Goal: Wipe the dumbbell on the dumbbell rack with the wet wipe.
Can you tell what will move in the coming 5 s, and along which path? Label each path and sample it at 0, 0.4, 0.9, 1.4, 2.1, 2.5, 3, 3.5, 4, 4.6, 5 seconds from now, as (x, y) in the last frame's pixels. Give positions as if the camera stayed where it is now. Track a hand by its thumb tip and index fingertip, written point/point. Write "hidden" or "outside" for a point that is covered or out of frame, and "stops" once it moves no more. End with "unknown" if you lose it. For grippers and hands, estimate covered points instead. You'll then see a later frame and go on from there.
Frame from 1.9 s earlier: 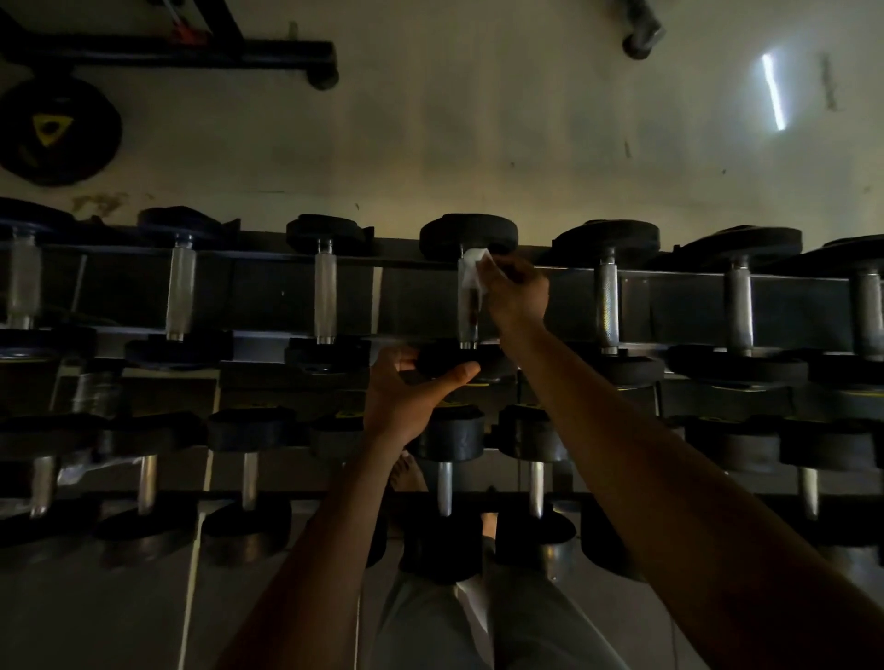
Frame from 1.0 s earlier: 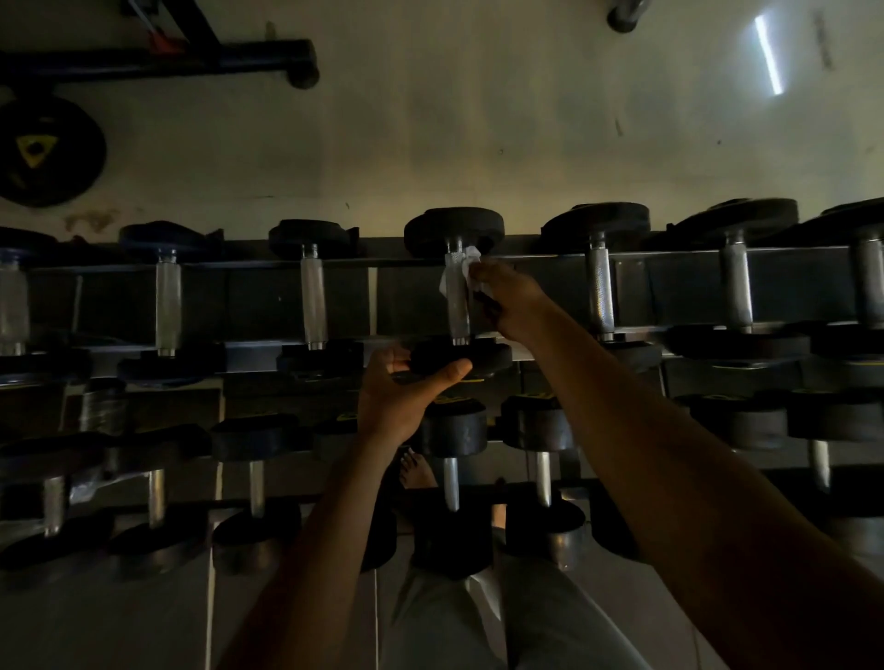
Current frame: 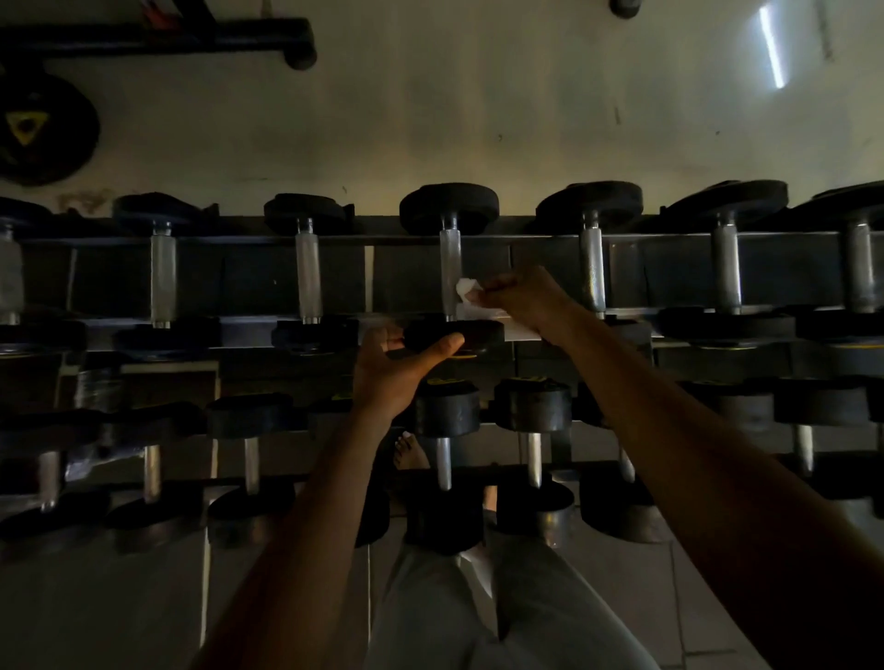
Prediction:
white wet wipe: (470, 292) (431, 243) (424, 258) (430, 292) (436, 307) (487, 258) (488, 261) (487, 257) (490, 260) (472, 248) (447, 241)
left hand: (455, 338)/(411, 326) (458, 339)/(411, 329) (455, 339)/(410, 333) (455, 341)/(411, 335) (454, 344)/(418, 346) (519, 345)/(404, 336) (500, 340)/(400, 332) (482, 339)/(396, 328) (515, 339)/(399, 337) (516, 335)/(408, 334) (503, 339)/(406, 328)
right hand: (473, 295)/(472, 291) (436, 230)/(432, 220) (432, 250)/(426, 233) (430, 280)/(441, 269) (425, 300)/(427, 298) (492, 249)/(487, 245) (491, 249)/(486, 249) (492, 245)/(487, 245) (493, 250)/(488, 249) (481, 239)/(476, 234) (460, 232)/(455, 224)

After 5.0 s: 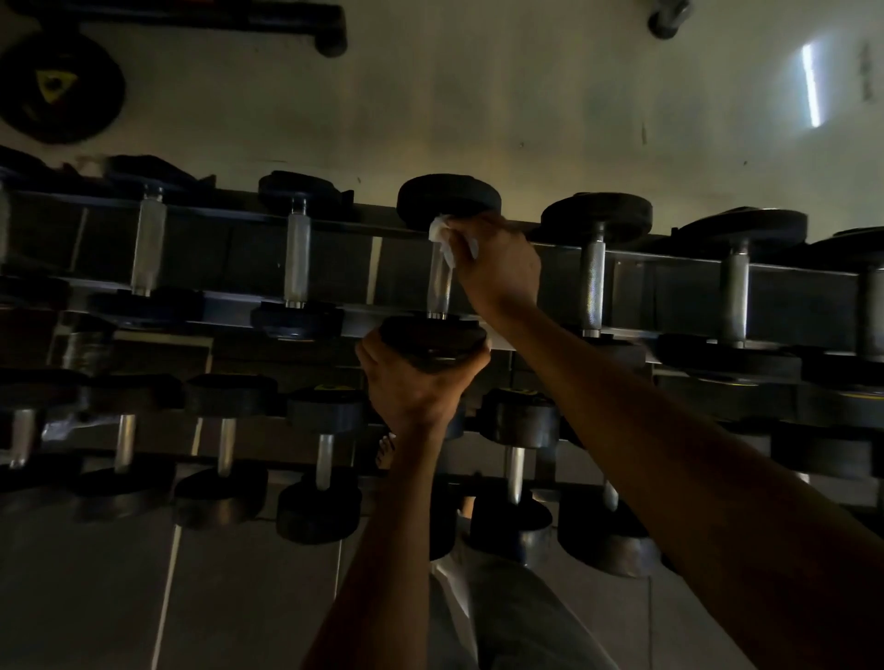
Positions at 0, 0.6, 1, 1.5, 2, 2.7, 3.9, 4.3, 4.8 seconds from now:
white wet wipe: (442, 236) (438, 282) (446, 300) (461, 308) (466, 255) (429, 232) (424, 298) (421, 305) (527, 294)
left hand: (488, 345)/(390, 322) (433, 336)/(393, 326) (438, 339)/(398, 325) (438, 337)/(420, 336) (438, 337)/(419, 334) (433, 342)/(389, 325) (417, 346)/(388, 334) (421, 348)/(388, 336) (478, 360)/(434, 344)
right hand: (456, 228)/(452, 220) (437, 280)/(438, 270) (454, 302)/(459, 297) (466, 316)/(470, 324) (463, 243)/(470, 257) (441, 224)/(437, 212) (419, 307)/(427, 298) (415, 313)/(418, 312) (533, 293)/(527, 278)

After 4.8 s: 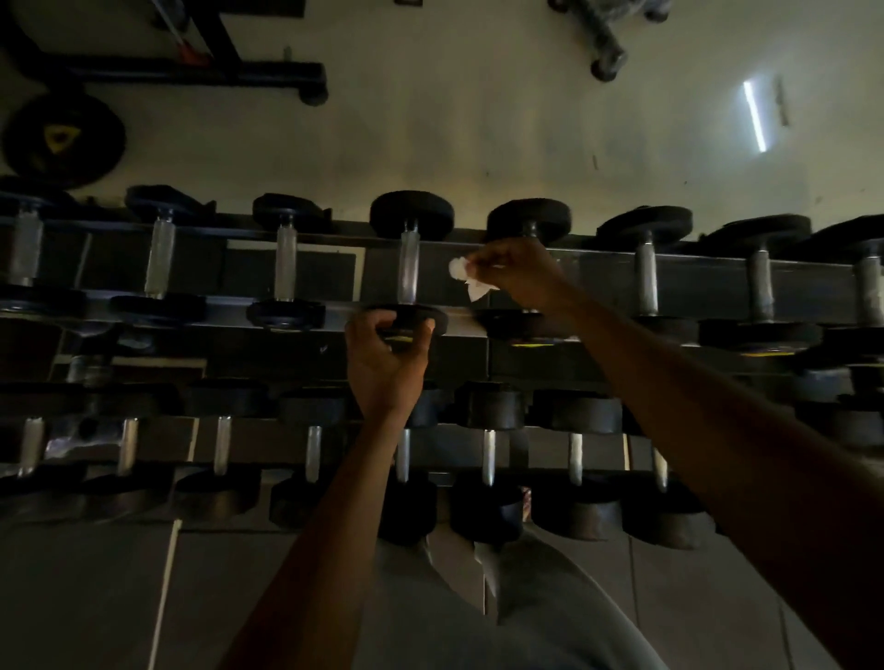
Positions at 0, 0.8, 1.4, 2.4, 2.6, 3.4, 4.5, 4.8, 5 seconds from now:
white wet wipe: (468, 276) (556, 291) (543, 292) (540, 297) (542, 291) (512, 297) (536, 298) (533, 293) (526, 294)
left hand: (430, 326)/(396, 318) (538, 332)/(511, 327) (532, 335)/(507, 326) stops
right hand: (472, 274)/(468, 264) (567, 296)/(554, 273) (544, 286)/(546, 280) (542, 296)/(545, 290) (548, 299)/(545, 289) (515, 302)/(509, 291) (544, 305)/(542, 306) (532, 306)/(539, 294) (531, 304)/(535, 291)

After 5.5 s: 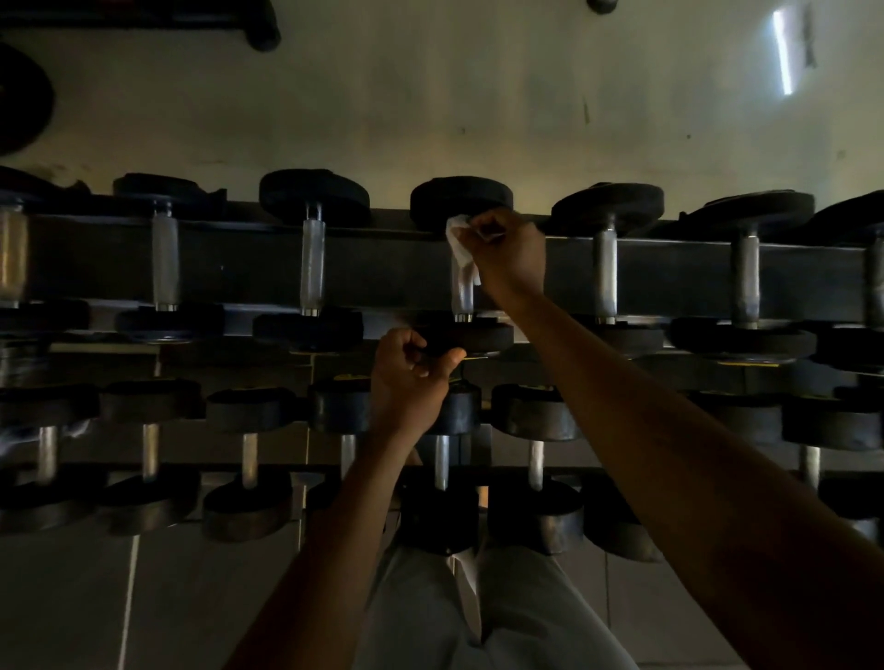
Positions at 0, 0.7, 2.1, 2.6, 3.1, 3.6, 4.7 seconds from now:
white wet wipe: (461, 243) (455, 233) (481, 283) (486, 291) (446, 235) (455, 285) (491, 249)
left hand: (458, 352)/(428, 342) (460, 353)/(428, 347) (455, 352)/(425, 343) (456, 351)/(426, 344) (456, 350)/(426, 350) (458, 353)/(426, 350) (527, 342)/(416, 336)
right hand: (459, 231)/(471, 228) (450, 225)/(473, 228) (483, 274)/(485, 277) (484, 291)/(488, 289) (447, 228)/(463, 229) (439, 275)/(458, 264) (490, 237)/(493, 254)

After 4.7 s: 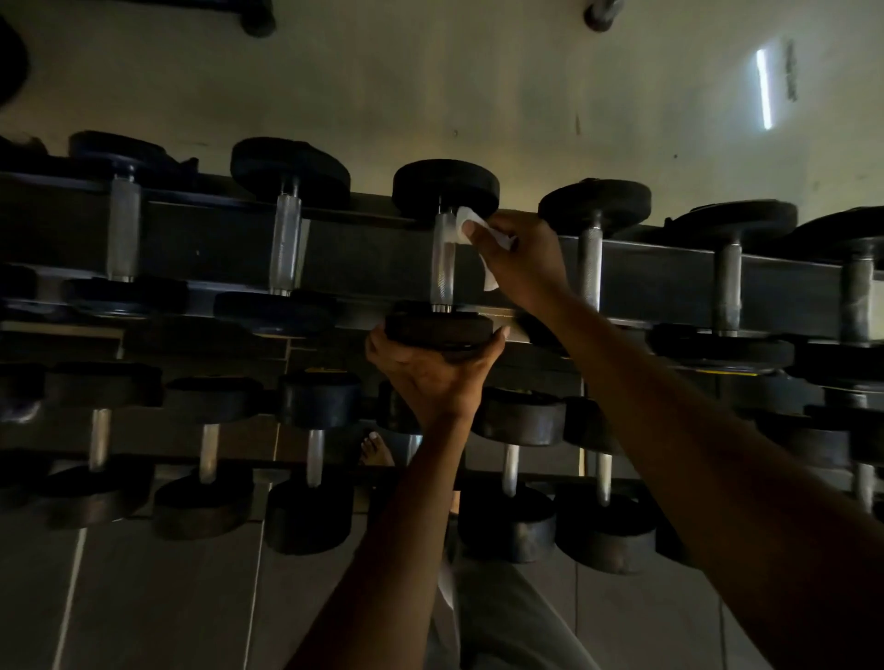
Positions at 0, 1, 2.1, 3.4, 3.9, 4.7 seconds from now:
white wet wipe: (474, 238) (459, 216) (451, 288) (462, 234) (439, 215) (418, 266)
left hand: (506, 336)/(391, 324) (499, 330)/(389, 324) (447, 334)/(412, 324) (442, 334)/(412, 334) (449, 329)/(408, 328) (445, 335)/(402, 327)
right hand: (474, 224)/(476, 243) (467, 210)/(473, 210) (452, 296)/(458, 293) (459, 221)/(463, 232) (442, 226)/(443, 210) (426, 277)/(425, 253)

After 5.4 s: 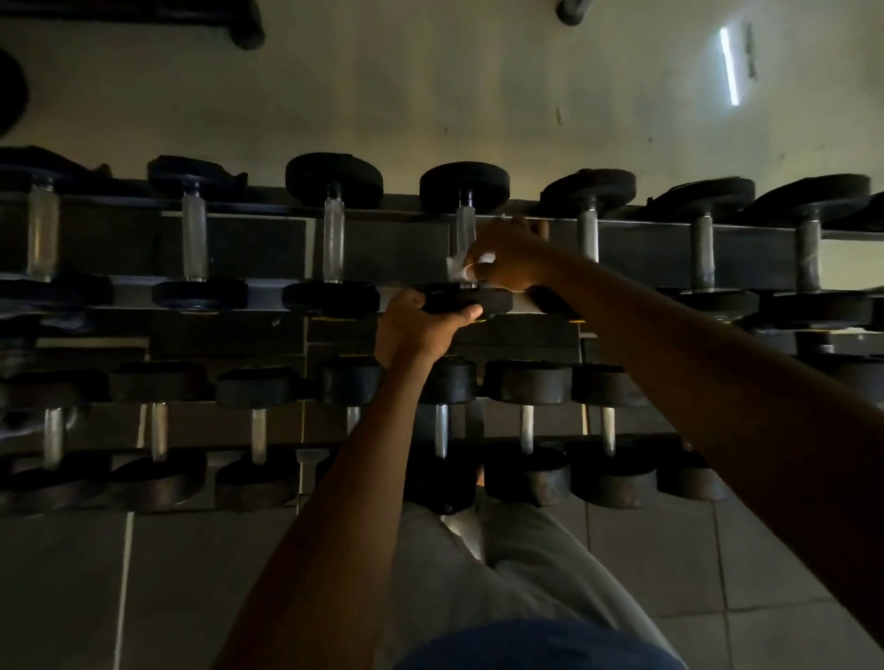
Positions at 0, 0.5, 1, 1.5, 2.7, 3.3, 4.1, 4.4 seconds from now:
white wet wipe: (461, 265) (576, 268) (692, 275) (661, 251) (573, 273) (595, 274) (585, 274) (591, 211)
left hand: (477, 305)/(434, 302) (510, 308)/(469, 310) (636, 323)/(603, 322) (609, 302)/(582, 303) (596, 298)/(560, 304) (604, 297)/(577, 304) (600, 297)/(584, 301) (601, 297)/(577, 299)
right hand: (471, 274)/(468, 263) (605, 262)/(594, 242) (707, 271)/(697, 252) (682, 244)/(674, 229) (578, 281)/(575, 262) (612, 280)/(604, 276) (600, 282)/(593, 270) (605, 220)/(603, 211)

